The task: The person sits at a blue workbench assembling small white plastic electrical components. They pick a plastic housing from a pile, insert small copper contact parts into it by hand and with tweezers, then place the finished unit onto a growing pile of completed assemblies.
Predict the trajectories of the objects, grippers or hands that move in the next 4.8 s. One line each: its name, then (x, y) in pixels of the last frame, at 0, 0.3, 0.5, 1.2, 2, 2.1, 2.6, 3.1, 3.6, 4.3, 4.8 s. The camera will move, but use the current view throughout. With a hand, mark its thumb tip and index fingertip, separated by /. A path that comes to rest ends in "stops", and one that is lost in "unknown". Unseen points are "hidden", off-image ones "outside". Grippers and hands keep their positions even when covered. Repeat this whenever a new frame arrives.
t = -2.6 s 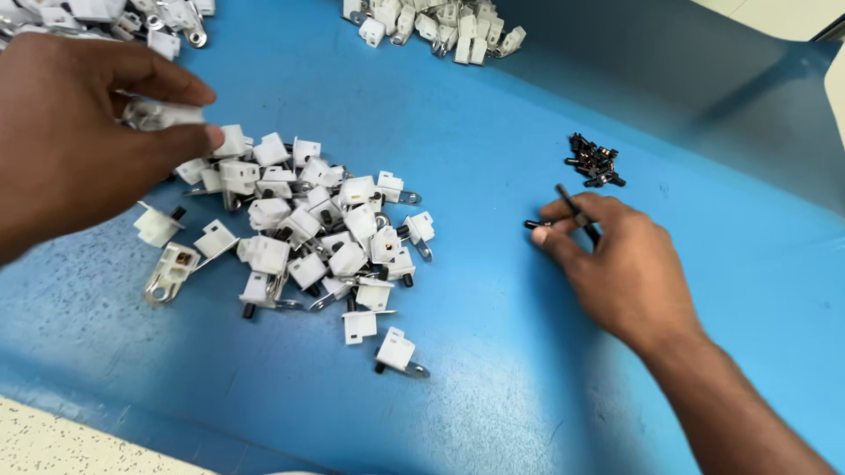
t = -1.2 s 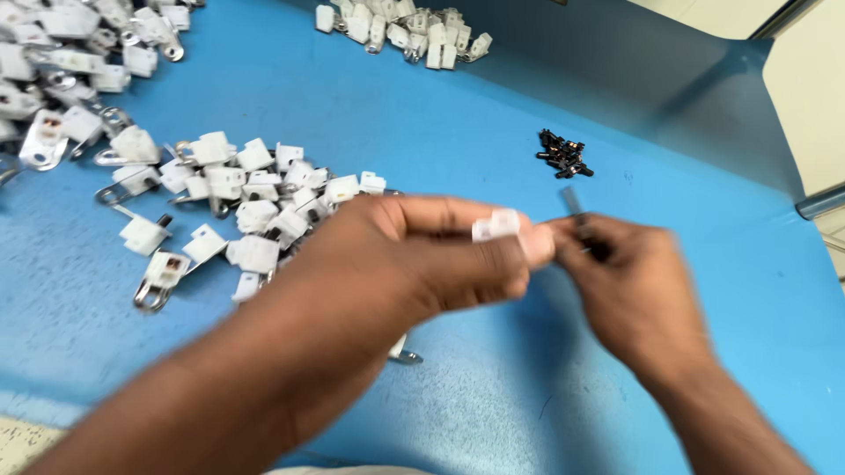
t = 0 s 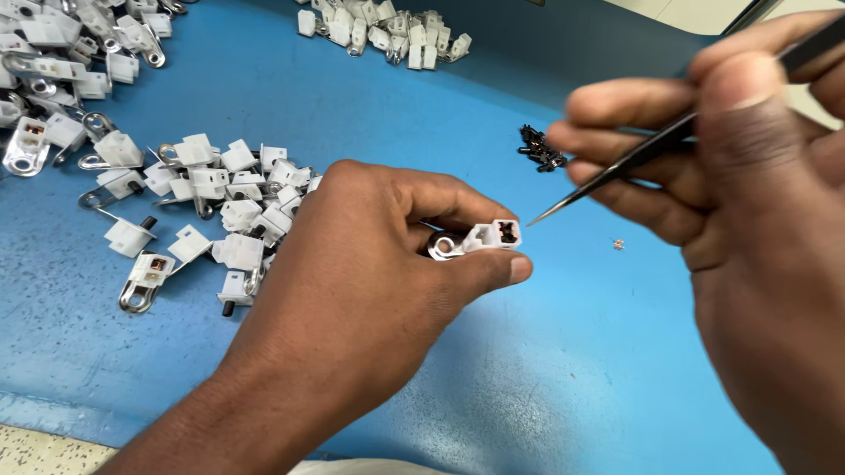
black tweezers: (673, 132) (651, 140) (644, 138) (602, 167) (563, 231) (562, 231) (559, 233) (689, 209) (671, 226) (691, 124) (670, 149)
white housing with metal tab: (486, 237) (480, 231) (485, 231) (202, 118) hidden hidden hidden (160, 125) stops
white housing with metal tab: hidden hidden hidden hidden hidden hidden (460, 118) (520, 146) (511, 207) (511, 220) (489, 228)
black pin with copper contact: hidden hidden hidden hidden (526, 236) (525, 239) (522, 239) (583, 182) (546, 188) (535, 215) (512, 226)
left hand: (515, 269)/(495, 261) (520, 261)/(497, 250) (516, 263)/(495, 250) (250, 138)/(238, 113) unknown
right hand: (742, 105)/(682, 117) (696, 88)/(646, 84) (676, 93)/(642, 89) (578, 173)/(579, 177) (515, 248)/(537, 239) (516, 251)/(539, 244) (516, 252)/(539, 256) (606, 189)/(590, 196) (582, 219)/(576, 200) (793, 50)/(693, 63) (767, 111)/(711, 97)

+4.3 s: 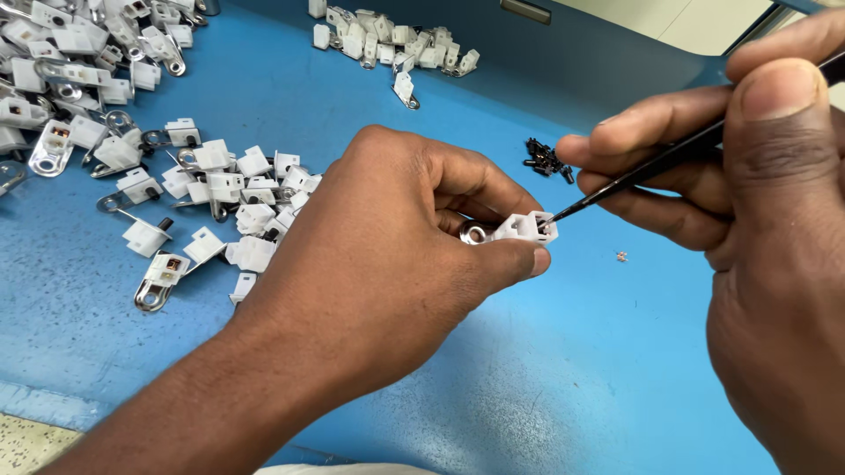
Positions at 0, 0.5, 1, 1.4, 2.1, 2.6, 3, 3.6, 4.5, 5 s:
black tweezers: (693, 142) (673, 165) (603, 160) (597, 211) (663, 192) (664, 214) (630, 292) (698, 142) (593, 169) (597, 272)
white housing with metal tab: (520, 230) (498, 237) (222, 161) (231, 159) (231, 159) (231, 159) (231, 159) (231, 159) hidden hidden
white housing with metal tab: (404, 87) (404, 87) (404, 87) (404, 87) (478, 115) (507, 207) (520, 217) (551, 232) (231, 151) (231, 152)
black pin with copper contact: (543, 226) (519, 236) (235, 170) hidden hidden hidden hidden hidden hidden hidden
black pin with copper contact: hidden hidden hidden hidden (567, 179) (534, 185) (515, 209) (555, 222) (244, 144) (245, 147)
left hand: (532, 263)/(524, 242) (508, 268)/(500, 248) (235, 183)/(226, 151) (374, 92)/(368, 75) (477, 137)/(452, 124) (520, 217)/(498, 223) (538, 235)/(507, 225) (572, 254)/(547, 248) (204, 159)/(180, 151) (419, 80)/(406, 84)
right hand: (787, 77)/(694, 86) (764, 131)/(711, 117) (569, 180)/(589, 173) (552, 228)/(569, 226) (578, 181)/(579, 182) (537, 207)/(556, 188) (621, 223)/(583, 236) outside/(697, 88) (561, 185)/(572, 179) (535, 270)/(537, 286)

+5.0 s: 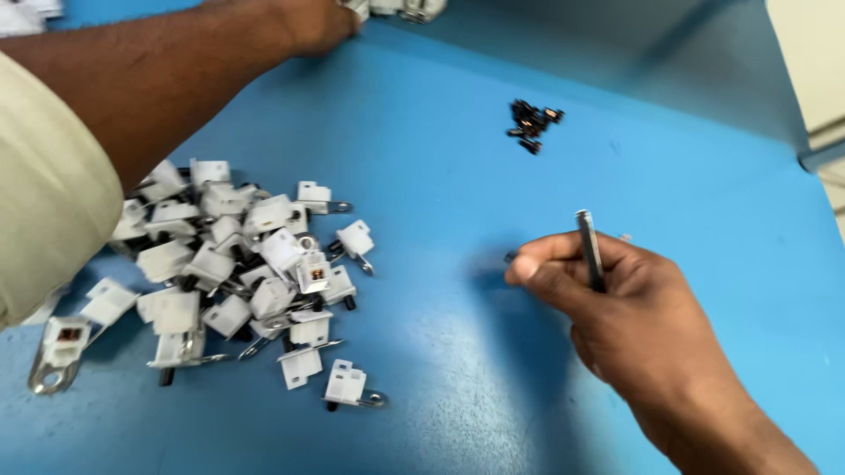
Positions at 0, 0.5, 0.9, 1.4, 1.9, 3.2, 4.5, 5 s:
black tweezers: (594, 264) (566, 282) (701, 252) (704, 290) (638, 311) (573, 134) (607, 227) (724, 264)
white housing with metal tab: hidden (371, 25) (476, 188) (484, 364) (494, 349) (137, 166) hidden (93, 166)
white housing with metal tab: hidden hidden hidden hidden hidden hidden (386, 20) (487, 307)
black pin with copper contact: (511, 257) (534, 239) (559, 219) (536, 268) (522, 284) hidden hidden hidden
left hand: (374, 28)/(360, 33) (384, 45)/(366, 23) (473, 200)/(462, 173) (520, 322)/(511, 294) (519, 334)/(513, 302) (144, 173)/(88, 167) (391, 58)/(374, 35) (513, 312)/(512, 266)
right hand: (523, 266)/(527, 280) (515, 298)/(527, 305) (583, 245)/(589, 223) (565, 293)/(562, 259) (628, 243)/(610, 262) (532, 154)/(548, 154) (532, 250)/(548, 260) (561, 261)/(573, 236)

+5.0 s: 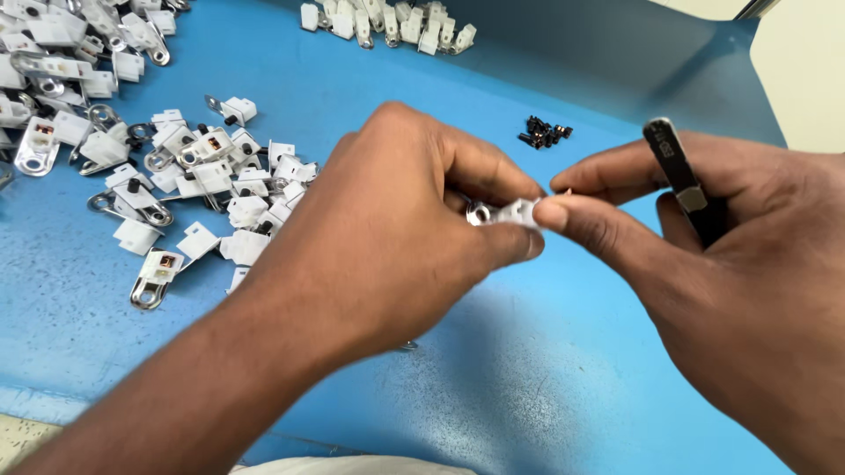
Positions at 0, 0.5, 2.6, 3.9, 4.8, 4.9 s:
black tweezers: (692, 201) (617, 285) (549, 263) (729, 218) (672, 160) (653, 165)
white housing with metal tab: (512, 215) (498, 232) hidden (155, 130) stops
white housing with metal tab: hidden hidden (423, 53) (532, 208) (495, 246) (464, 228)
black pin with copper contact: (565, 193) (510, 225) hidden hidden hidden hidden
left hand: (530, 240)/(529, 215) (520, 257)/(506, 244) (428, 78)/(413, 55) (554, 237)/(534, 224) (504, 273)/(489, 264) (472, 237)/(457, 235)
right hand: (568, 205)/(577, 192) (591, 246)/(592, 261) (505, 277)/(519, 298) (614, 182)/(591, 205) (684, 138)/(654, 145) (728, 120)/(697, 122)

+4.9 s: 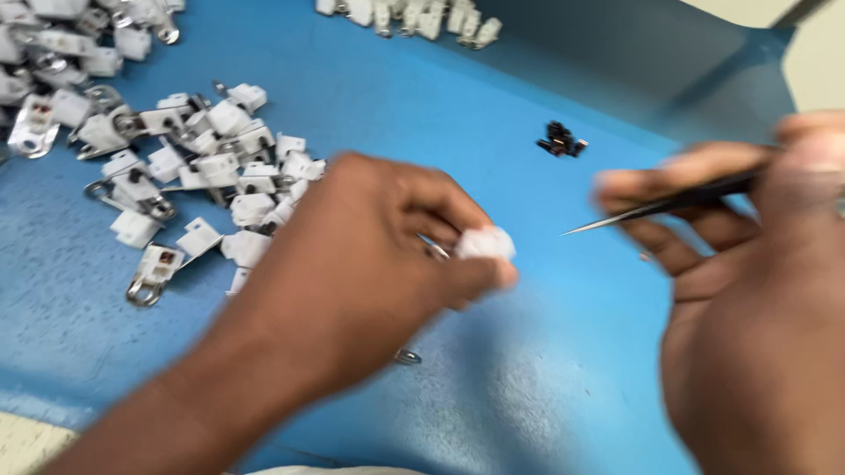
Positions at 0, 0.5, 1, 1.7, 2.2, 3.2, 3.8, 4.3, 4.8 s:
black tweezers: (693, 195) (606, 153) (615, 201) (728, 253) (769, 270) (721, 178) (617, 163) (605, 160) (585, 197)
white housing with metal tab: hidden hidden hidden (542, 229) (558, 258) (540, 238) (282, 144) hidden hidden
black pin with copper contact: hidden hidden (577, 205) (604, 212) (601, 225) (566, 237) hidden hidden hidden
black pin with copper contact: hidden hidden (565, 166) (565, 166) (565, 166) (565, 166) (565, 166) (564, 172) (545, 201)
left hand: (490, 257)/(472, 251) (315, 101)/(276, 84) (484, 80)/(462, 70) (569, 254)/(551, 241) (594, 293)/(567, 271) (554, 270)/(544, 256) (276, 163)/(243, 161) (385, 88)/(366, 69) (465, 58)/(455, 47)
right hand: (788, 157)/(748, 153) (576, 159)/(589, 148) (572, 215)/(594, 211) (621, 230)/(597, 217) (634, 252)/(634, 224) (781, 121)/(652, 175) (592, 189)/(586, 169) (565, 192)/(570, 184) (541, 213)/(548, 206)

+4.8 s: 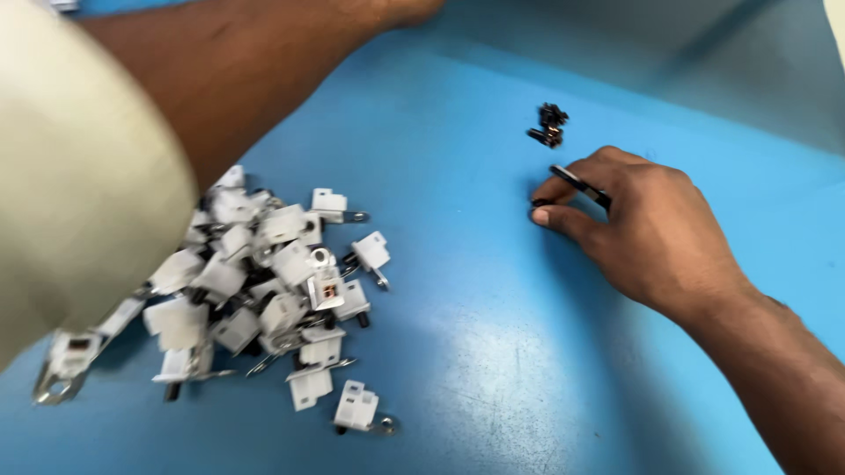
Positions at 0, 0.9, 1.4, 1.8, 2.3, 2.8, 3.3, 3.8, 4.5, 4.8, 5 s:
black tweezers: (589, 191) (786, 311) (580, 269) (485, 243) (648, 282) (757, 316) (787, 347) (617, 294) (780, 361) (654, 338) (750, 266)
white housing with metal tab: hidden (582, 325) (399, 370) (370, 179) (437, 171) (433, 280) (443, 316) (445, 263) (473, 291) (476, 283) (500, 306)
black pin with copper contact: (541, 202) (486, 221) (440, 236) (440, 236) (471, 206) (545, 303) (568, 320) (544, 302) (514, 280) (502, 271) (528, 294)
small copper contact: hidden hidden (428, 316) (428, 297) (556, 303) outside hidden hidden hidden hidden hidden
left hand: (437, 31)/(424, 16) (607, 386)/(573, 327) (414, 407)/(405, 347) (437, 137)/(426, 178) (470, 227)/(461, 210) (547, 354)/(518, 350) (543, 410)/(540, 305) (473, 314)/(466, 244) (533, 322)/(507, 303) (528, 327)/(489, 265) (557, 357)/(526, 300)
right hand: (538, 213)/(546, 202) (619, 274)/(622, 210) (512, 284)/(522, 266) (433, 278)/(439, 253) (542, 275)/(555, 263) (577, 314)/(578, 280) (586, 320)/(567, 292) (561, 306)/(568, 306) (560, 308)/(581, 265) (593, 277)/(595, 303) (805, 209)/(723, 221)

